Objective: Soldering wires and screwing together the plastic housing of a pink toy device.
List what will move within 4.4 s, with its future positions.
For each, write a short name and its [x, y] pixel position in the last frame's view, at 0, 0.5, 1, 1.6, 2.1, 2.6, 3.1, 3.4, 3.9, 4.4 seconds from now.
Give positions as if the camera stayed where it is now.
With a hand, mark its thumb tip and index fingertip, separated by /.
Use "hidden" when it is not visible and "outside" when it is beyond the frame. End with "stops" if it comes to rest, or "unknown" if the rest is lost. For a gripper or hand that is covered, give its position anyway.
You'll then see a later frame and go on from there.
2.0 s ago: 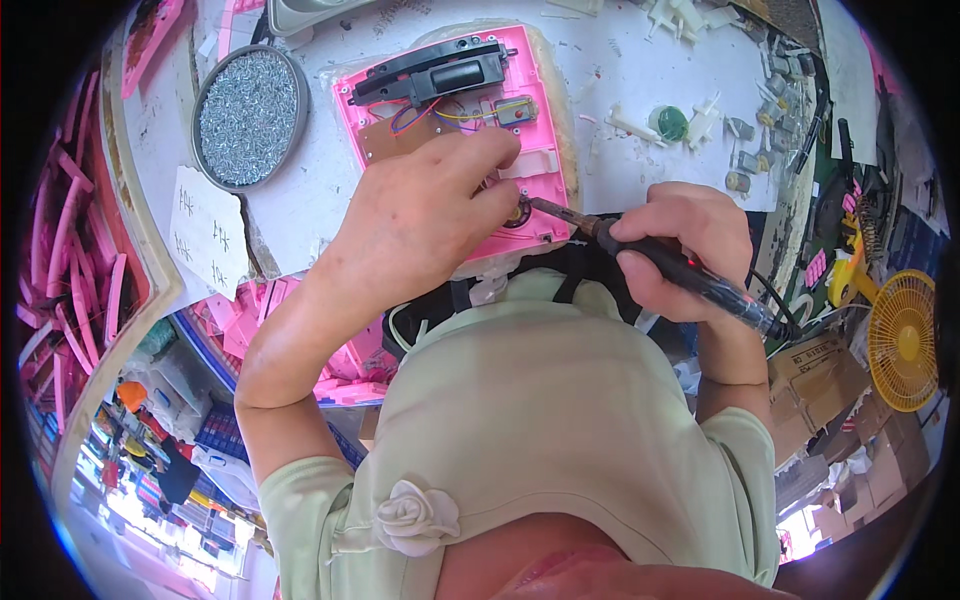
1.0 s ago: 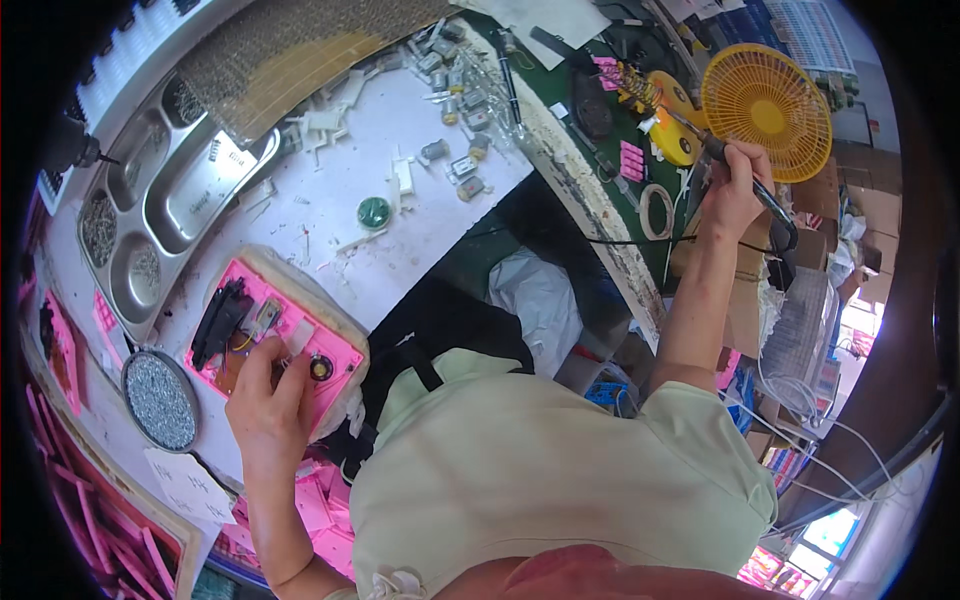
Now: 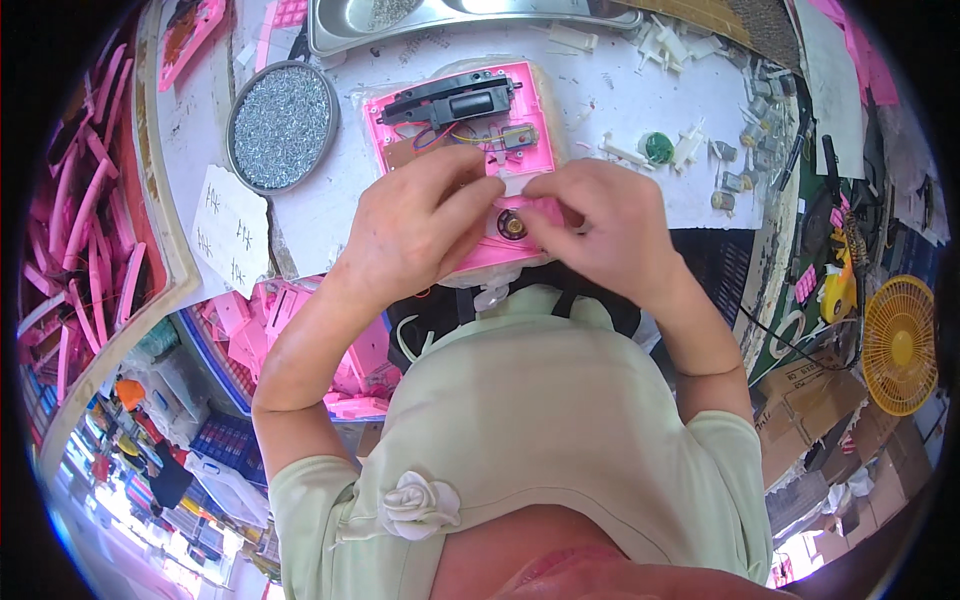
left hand: [476, 217]/[496, 183] [469, 207]/[477, 182] [474, 215]/[502, 196] [470, 226]/[492, 197] [488, 186]/[503, 143] [494, 181]/[507, 139] [494, 180]/[501, 143] [493, 182]/[500, 144] [496, 179]/[504, 144] [486, 149]/[490, 121]
right hand: [532, 205]/[532, 187] [506, 212]/[509, 205] [530, 234]/[540, 218] [537, 180]/[559, 172] [534, 141]/[557, 130] [545, 142]/[562, 140] [556, 134]/[574, 129] [543, 139]/[569, 135] [546, 123]/[555, 133] [529, 139]/[551, 132]

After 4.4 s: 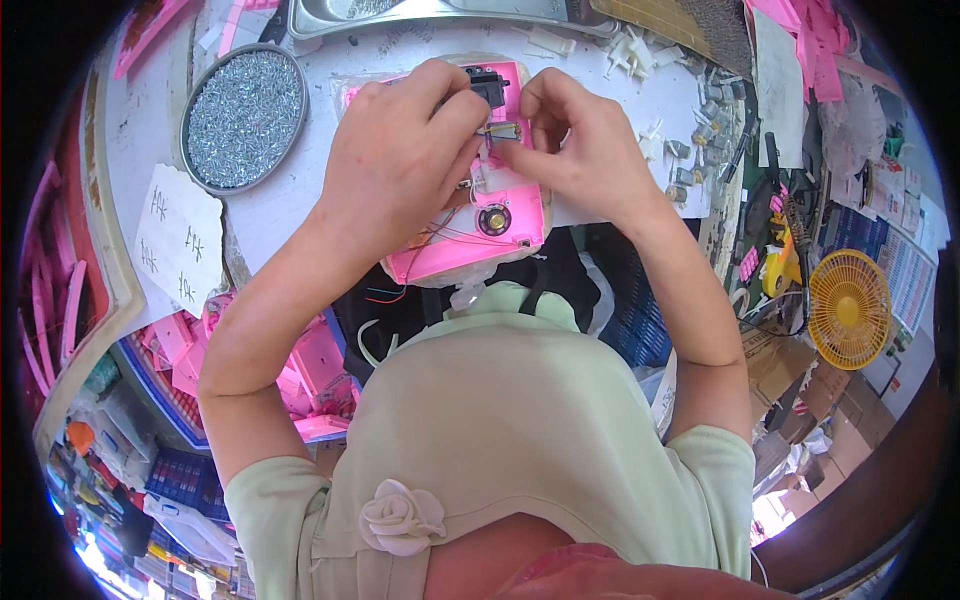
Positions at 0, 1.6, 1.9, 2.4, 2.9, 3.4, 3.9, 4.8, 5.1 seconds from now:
pink plastic back cover: hidden outside outside outside [654, 56] [443, 41] [455, 158] [453, 165] [452, 171]
left hand: [468, 146]/[479, 118] [481, 142]/[512, 118] [439, 130]/[465, 91] [414, 135]/[452, 102] [493, 30]/outside [383, 97]/[304, 11] [431, 226]/[363, 130] [336, 204]/[327, 160] [246, 127]/[238, 124]
right hand: [506, 138]/[528, 132] [841, 86]/[841, 77] outside outside [834, 105]/[835, 54] [591, 89]/outside [535, 207]/[538, 143] [532, 205]/[505, 153] [283, 83]/[280, 69]

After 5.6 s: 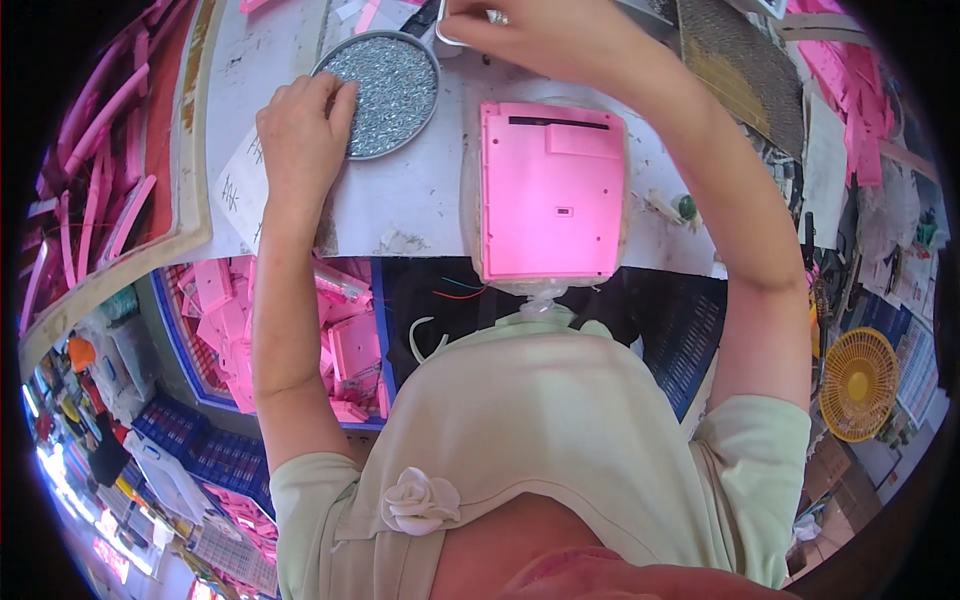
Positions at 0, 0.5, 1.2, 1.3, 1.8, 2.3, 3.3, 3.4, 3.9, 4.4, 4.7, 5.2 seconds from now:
gray electric screwdriver: hidden hidden hidden hidden hidden hidden hidden hidden hidden hidden [802, 168] [818, 215]
left hand: [354, 86]/[339, 94] [467, 131]/[445, 142] [466, 145]/[429, 146] [383, 117]/[354, 121] [335, 92]/[312, 115] [586, 240]/[582, 232] [362, 124]/[351, 122] [365, 121]/[351, 121] [398, 159]/[380, 166] [520, 221]/[523, 209] [552, 221]/[540, 216] [568, 209]/[579, 195]
right hand: [456, 32]/[469, 28] [614, 122]/[610, 106] [414, 72]/[419, 65] [396, 75]/[400, 69] [385, 76]/[384, 74] [394, 74]/[391, 69] [612, 196]/[613, 184] [602, 199]/[605, 184] [642, 177]/[647, 158] unknown

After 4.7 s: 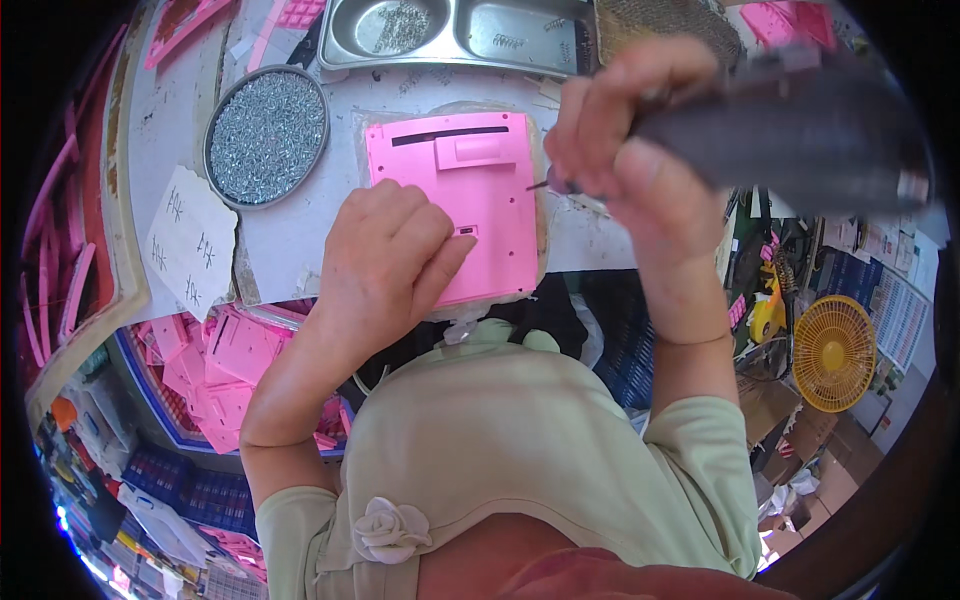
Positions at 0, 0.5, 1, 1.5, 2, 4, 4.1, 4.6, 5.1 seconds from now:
gray electric screwdriver: [742, 138] [775, 211] [799, 244] [802, 294] [764, 356] [706, 374] [704, 368] [688, 270] [679, 102]
left hand: [456, 242]/[439, 240] [471, 226]/[478, 210] [496, 216]/[509, 187] [509, 241]/[503, 230] [497, 266]/[509, 262] [471, 243]/[463, 235] [471, 242]/[464, 235] [477, 255]/[471, 244] [472, 256]/[464, 249]
right hand: [626, 154]/[607, 57] [671, 224]/[666, 121] [759, 257]/[752, 143] [758, 352]/[768, 231] [728, 413]/[767, 317] [578, 379]/[618, 345] [591, 377]/[632, 339] [549, 250]/[598, 228] [541, 93]/[583, 85]

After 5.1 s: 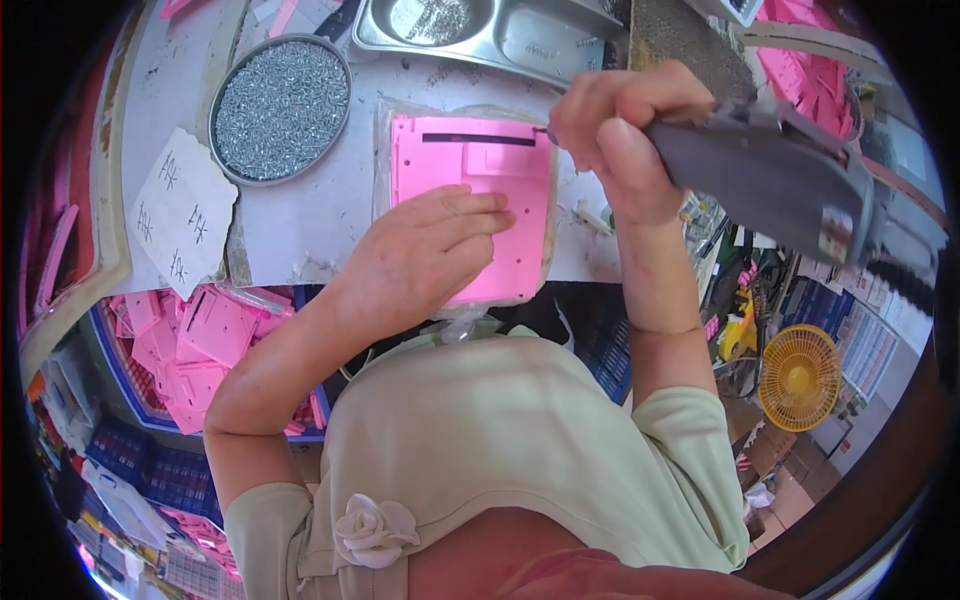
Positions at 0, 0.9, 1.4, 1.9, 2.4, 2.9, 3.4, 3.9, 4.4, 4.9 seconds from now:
gray electric screwdriver: [720, 162] [649, 266] [556, 39] [563, 117] [459, 315] [502, 351] [518, 373] [515, 439] [496, 445] [741, 393]
left hand: [479, 258]/[474, 250] [424, 223]/[431, 201] [292, 125]/[282, 127] [313, 154]/[292, 154] [389, 224]/[386, 206] [291, 125]/[283, 117] [320, 144]/[306, 146] [388, 278]/[396, 264] [400, 270]/[421, 240] [424, 263]/[471, 235]
right hand: [602, 126]/[633, 122] [621, 372]/[610, 236] [394, 81]/[423, 62] [381, 142]/[433, 124] [440, 358]/[396, 203] [382, 361]/[418, 279] [375, 349]/[380, 323] [441, 453]/[452, 379] [387, 416]/[412, 392] [704, 406]/[707, 327]

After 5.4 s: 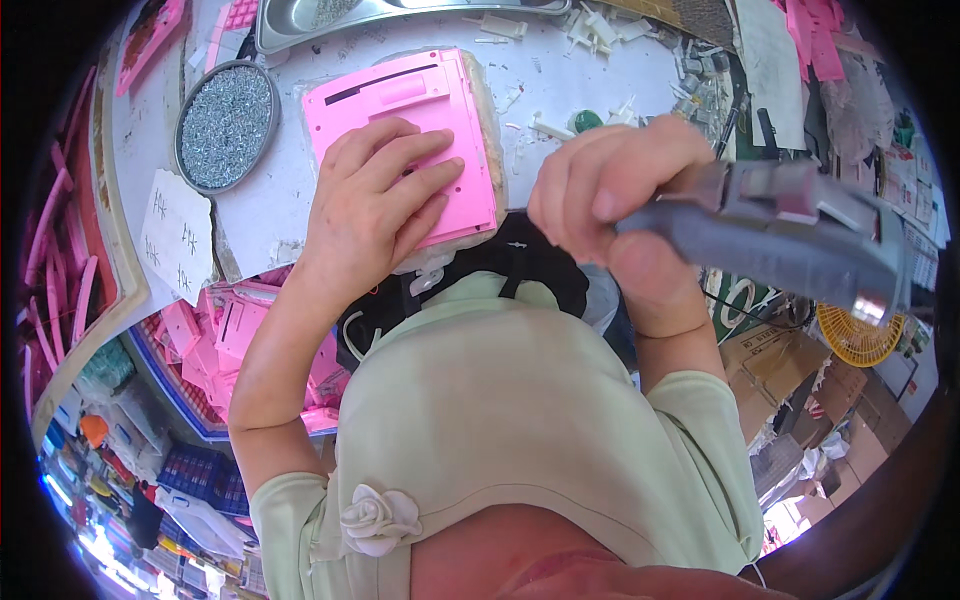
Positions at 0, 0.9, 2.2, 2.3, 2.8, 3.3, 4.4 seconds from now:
pink plastic back cover: [405, 153] [405, 153] [267, 375] [271, 396] hidden hidden hidden
gray electric screwdriver: [735, 232] [682, 51] [756, 137] [705, 51] [713, 24] outside hidden
pink toy housing with circuit board: hidden hidden hidden hidden [129, 55] [158, 18] [396, 160]
left hand: [433, 199]/[453, 164] [437, 199]/[457, 164] [228, 370]/[216, 370] [256, 411]/[257, 421] [176, 326]/[145, 334] [143, 39]/[150, 47] [364, 214]/[361, 176]
right hand: [608, 264]/[607, 188] [528, 72]/[535, 48] [741, 135]/[697, 56] [674, 62]/[620, 10] [654, 30]/outside unknown

